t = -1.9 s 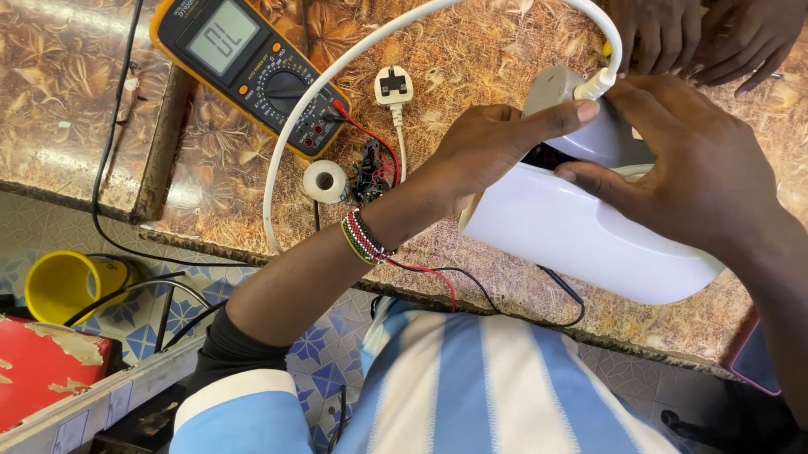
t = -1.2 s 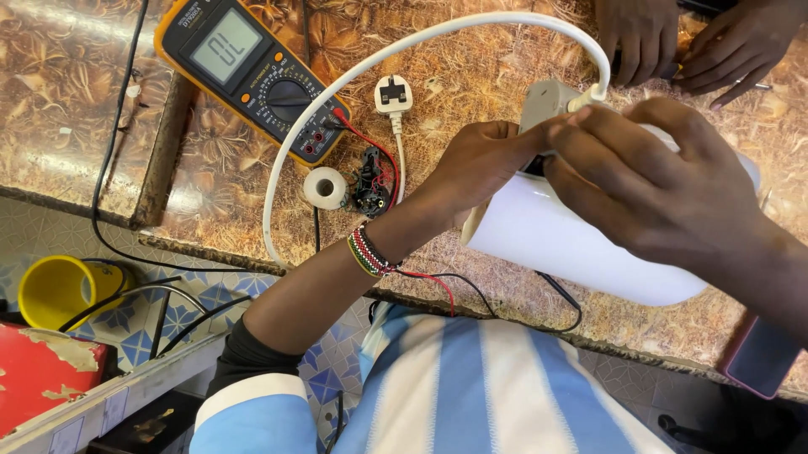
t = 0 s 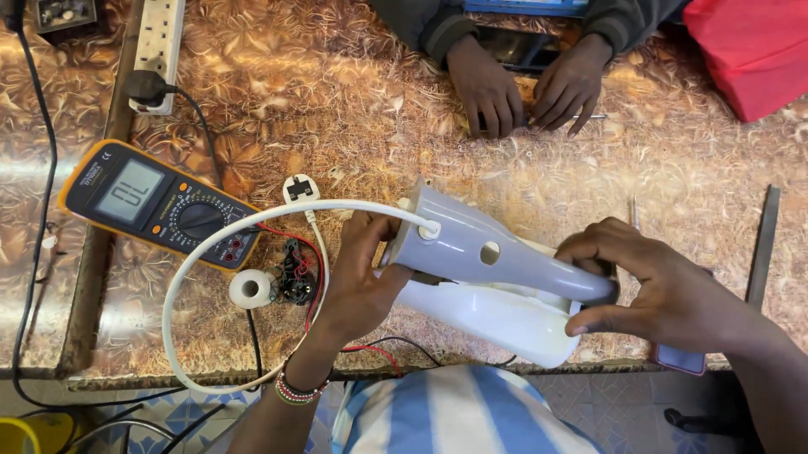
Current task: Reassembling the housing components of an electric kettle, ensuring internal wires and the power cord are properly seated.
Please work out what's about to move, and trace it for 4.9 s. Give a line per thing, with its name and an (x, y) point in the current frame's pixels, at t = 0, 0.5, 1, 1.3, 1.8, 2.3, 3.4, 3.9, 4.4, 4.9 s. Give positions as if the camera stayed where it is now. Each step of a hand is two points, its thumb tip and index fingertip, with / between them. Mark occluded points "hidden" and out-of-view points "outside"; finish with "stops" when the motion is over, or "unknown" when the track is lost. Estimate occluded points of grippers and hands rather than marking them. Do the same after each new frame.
white electric kettle body: (492, 309) (505, 305) (508, 284) (506, 274) (506, 266) (517, 235) (519, 230) (507, 221) (524, 227) (548, 264)
grey kettle handle with lid and cord: (499, 256) (510, 241) (506, 205) (504, 194) (499, 187) (492, 172) (496, 171) (497, 172) (494, 180) (529, 225)
left hand: (412, 264)/(417, 247) (428, 273)/(416, 242) (453, 278)/(410, 233) (443, 270)/(408, 210) (443, 269)/(417, 202) (443, 244)/(418, 201) (438, 253)/(414, 208) (453, 258)/(416, 206) (433, 280)/(419, 222) (439, 327)/(434, 252)
right hand: (571, 335)/(557, 270) (577, 277)/(581, 227) (574, 219)/(563, 175) (572, 200)/(558, 164) (568, 194)/(547, 160) (412, 298)/(432, 234) (416, 269)/(423, 232) (454, 233)/(462, 222) (440, 252)/(440, 251) (459, 291)/(455, 291)

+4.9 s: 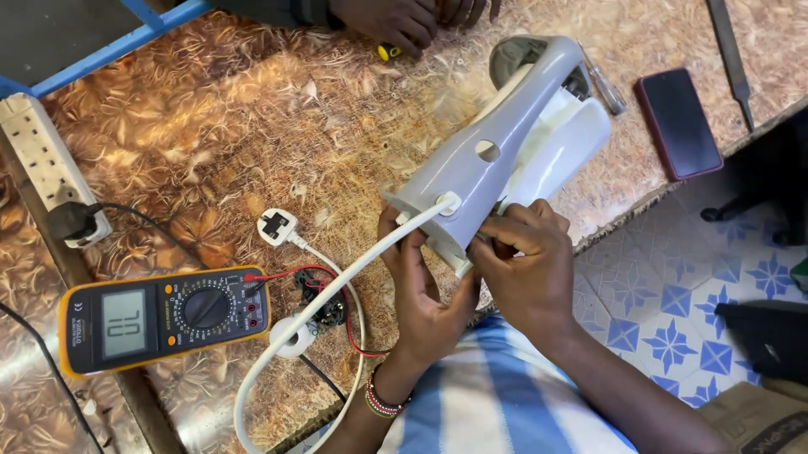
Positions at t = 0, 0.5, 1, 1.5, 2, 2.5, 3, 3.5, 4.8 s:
white electric kettle body: (537, 164) (528, 162) (517, 167) (510, 175) (518, 194) (529, 202) (504, 198) (516, 204) (491, 175)
grey kettle handle with lid and cord: (499, 139) (488, 141) (473, 132) (478, 134) (481, 144) (497, 139) (480, 143) (499, 151) (474, 117)
left hand: (472, 279)/(427, 216) (475, 279)/(428, 223) (469, 258)/(409, 205) (430, 236)/(405, 206) (445, 233)/(401, 198) (479, 233)/(379, 185) (464, 230)/(387, 192) (475, 239)/(382, 184) (417, 214)/(386, 194)
right hand: (470, 237)/(467, 239) (461, 232)/(454, 229) (604, 90)/(586, 43) (556, 105)/(537, 68) (557, 120)/(544, 71) (568, 131)/(553, 89) (591, 151)/(544, 86) (605, 138)/(578, 114) (579, 80)/(539, 74)

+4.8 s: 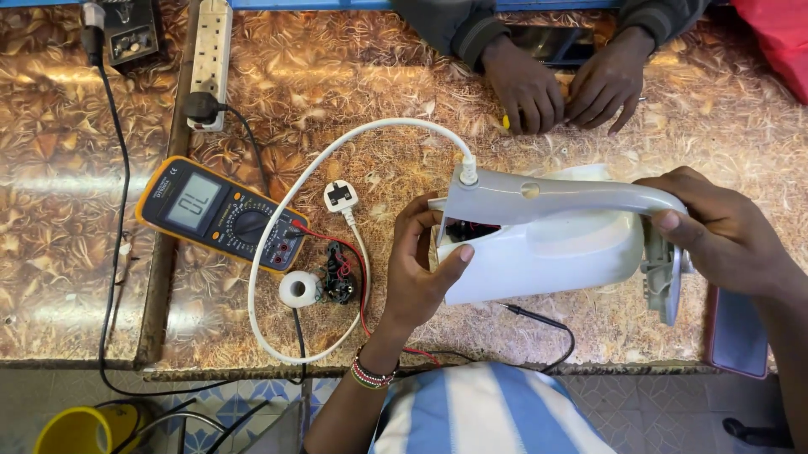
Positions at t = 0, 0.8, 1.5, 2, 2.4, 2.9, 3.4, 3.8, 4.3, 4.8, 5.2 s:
white electric kettle body: (543, 252) (536, 258) (494, 317) (486, 321) (469, 334) (490, 315) (482, 308) (492, 299) (488, 295) (492, 313) (501, 332)
grey kettle handle with lid and cord: (555, 198) (563, 211) (576, 203) (589, 209) (576, 211) (577, 207) (569, 213) (578, 217) (538, 214) (555, 213) (559, 214)
left hand: (465, 248)/(448, 218) (451, 238)/(448, 219) (435, 238)/(432, 204) (434, 243)/(435, 208) (434, 244)/(434, 213) (438, 248)/(430, 201) (443, 237)/(440, 196) (444, 238)/(445, 197) (443, 237)/(447, 201) (458, 234)/(455, 162) (460, 234)/(480, 153)
right hand: (663, 217)/(631, 194) (640, 253)/(642, 194) (484, 233)/(441, 219) (480, 225)/(453, 221) (454, 244)/(441, 228) (466, 237)/(455, 223) (464, 234)/(456, 223) (484, 234)/(464, 231) (519, 258)/(517, 150) (571, 237)/(536, 175) (576, 238)/(533, 179)

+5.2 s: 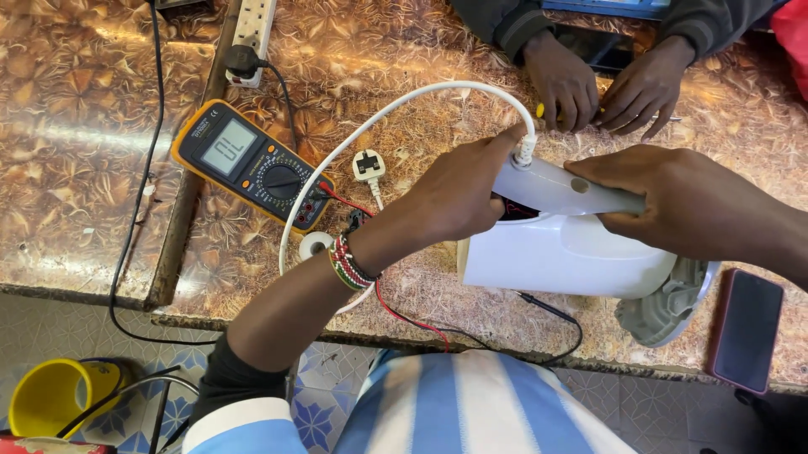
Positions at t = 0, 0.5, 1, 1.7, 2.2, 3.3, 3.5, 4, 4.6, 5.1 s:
white electric kettle body: (566, 252) (566, 252) (566, 252) (566, 252) (566, 252) (574, 275) (569, 271) (566, 274) (558, 256) (567, 254)
grey kettle handle with lid and cord: (593, 195) (591, 199) (583, 205) (571, 216) (573, 227) (586, 259) (587, 262) (585, 260) (577, 232) (571, 244)
left hand: (492, 204)/(522, 127) (490, 200)/(507, 174) (486, 206)/(505, 175) (485, 218)/(509, 161) (474, 224)/(498, 196) (459, 252)/(501, 210) (459, 253)/(504, 206) (463, 250)/(499, 220) (488, 252)/(495, 197) (479, 275)/(488, 220)
right hand: (605, 222)/(569, 160) (604, 226)/(564, 167) (599, 234)/(560, 178) (588, 246)/(552, 191) (589, 259)/(548, 197) (463, 315)/(482, 278) (466, 313)/(481, 276) (470, 308)/(485, 291) (505, 288)/(511, 258) (485, 297)/(489, 300)

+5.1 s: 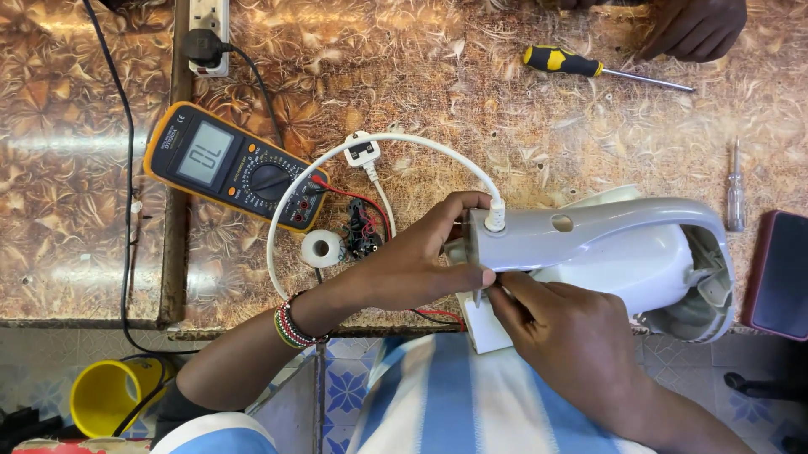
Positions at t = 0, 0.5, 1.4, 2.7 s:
white electric kettle body: (593, 271) (581, 312) (575, 268) (594, 245)
grey kettle handle with lid and cord: (591, 224) (599, 256) (586, 206) (598, 204)
left hand: (489, 273)/(493, 203) (502, 294)/(516, 216) (495, 288)/(489, 168) (498, 281)/(486, 167)
right hand: (498, 289)/(503, 292) (607, 306)/(590, 206) (601, 233)/(573, 181) (485, 313)/(499, 275)

